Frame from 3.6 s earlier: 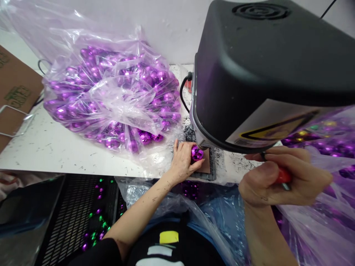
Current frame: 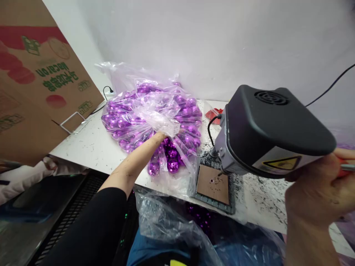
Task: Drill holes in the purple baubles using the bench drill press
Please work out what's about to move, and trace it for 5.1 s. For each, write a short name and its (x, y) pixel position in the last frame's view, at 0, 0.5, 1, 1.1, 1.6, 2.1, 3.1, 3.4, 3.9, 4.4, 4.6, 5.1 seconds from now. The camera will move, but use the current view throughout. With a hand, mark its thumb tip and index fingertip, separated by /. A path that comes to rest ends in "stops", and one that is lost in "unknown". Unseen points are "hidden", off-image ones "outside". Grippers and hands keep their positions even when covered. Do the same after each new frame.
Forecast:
shiny purple bauble: hidden hidden hidden hidden hidden (197, 165) (208, 173) (212, 177) (216, 179) stops
red-handled drill press lever: (343, 164) (343, 166) (342, 169) (342, 166) (344, 164) (343, 158) (332, 142) (332, 141) (334, 142) (338, 143) (347, 173) (319, 207)
plastic bag full of purple baubles: hidden (153, 131) (153, 130) (152, 129) (152, 125) stops

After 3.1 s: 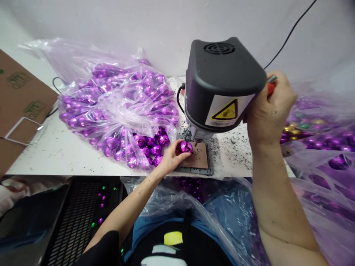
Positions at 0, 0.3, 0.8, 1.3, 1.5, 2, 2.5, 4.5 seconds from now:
shiny purple bauble: (186, 148) (191, 150) (194, 151) (195, 151) (195, 151) (196, 151) (196, 152) hidden
red-handled drill press lever: (270, 87) (270, 87) (271, 87) (273, 87) (276, 111) (260, 146) (249, 152) (268, 91)
clear plastic collection bag: (194, 205) (194, 205) (194, 205) (194, 205) (194, 205) (194, 205) (194, 205) (196, 217)
left hand: (190, 152)/(186, 141) (194, 155)/(191, 142) (198, 157)/(195, 144) (199, 154)/(195, 146) (199, 154)/(195, 146) (199, 154)/(195, 146) (200, 155)/(196, 146) (183, 190)/(184, 178)
right hand: (264, 73)/(254, 92) (262, 73)/(253, 91) (266, 72)/(255, 92) (267, 71)/(255, 94) (269, 97)/(258, 110) (242, 137)/(244, 140) (236, 141)/(229, 142) (198, 250)/(186, 257)

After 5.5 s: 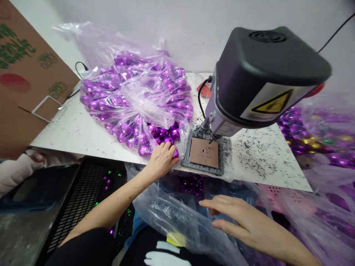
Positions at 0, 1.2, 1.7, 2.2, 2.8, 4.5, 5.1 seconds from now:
shiny purple bauble: (173, 152) (196, 141) (202, 148) (206, 148) (207, 148) (207, 148) (196, 182)
red-handled drill press lever: (315, 90) (315, 90) (315, 90) (315, 90) (324, 92) hidden hidden
left hand: (179, 155)/(175, 151) (201, 141)/(196, 136) (207, 154)/(205, 141) (211, 153)/(209, 143) (211, 153)/(209, 144) (211, 153)/(208, 143) (202, 176)/(199, 154)
right hand: (214, 219)/(201, 202) (242, 190)/(228, 177) (240, 188)/(225, 176) (331, 124)/(330, 98) (312, 67)/(295, 95) unknown

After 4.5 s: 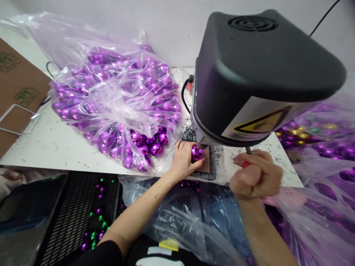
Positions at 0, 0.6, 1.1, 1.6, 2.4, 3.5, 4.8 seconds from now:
shiny purple bauble: (197, 152) (186, 193) hidden hidden hidden hidden hidden
shiny purple bauble: (156, 149) (156, 149) (159, 143) (159, 146) (191, 151) (196, 153) (196, 153)
red-handled drill press lever: hidden hidden hidden hidden hidden (320, 131) (259, 171)
left hand: (201, 157)/(197, 147) (192, 187)/(187, 162) (160, 150)/(158, 135) (163, 150)/(161, 139) (196, 157)/(189, 142) (202, 158)/(197, 146) (203, 158)/(197, 147)

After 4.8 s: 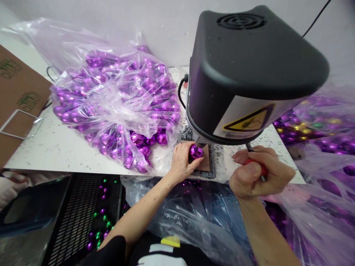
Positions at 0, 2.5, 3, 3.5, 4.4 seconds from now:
shiny purple bauble: (196, 152) (192, 169) hidden hidden hidden
shiny purple bauble: (161, 137) (161, 137) (162, 137) (180, 157) (196, 151)
red-handled drill press lever: (257, 168) (305, 89) (305, 89) (305, 89) hidden
left hand: (203, 157)/(196, 146) (198, 178)/(195, 160) (168, 143)/(167, 135) (177, 152)/(179, 149) (202, 157)/(197, 144)

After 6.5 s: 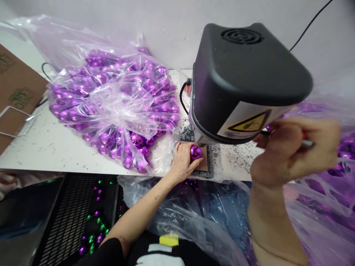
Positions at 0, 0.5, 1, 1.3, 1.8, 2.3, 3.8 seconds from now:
shiny purple bauble: (195, 152) (188, 195) hidden hidden hidden hidden hidden
shiny purple bauble: hidden hidden (142, 147) (178, 159) (190, 148) (195, 152) (196, 152)
red-handled drill press lever: (294, 140) hidden hidden hidden (300, 91) (300, 92) (257, 167)
left hand: (201, 157)/(196, 146) (192, 184)/(184, 161) (148, 144)/(145, 137) (179, 159)/(182, 151) (193, 152)/(189, 142) (200, 158)/(197, 145) (201, 156)/(196, 146)

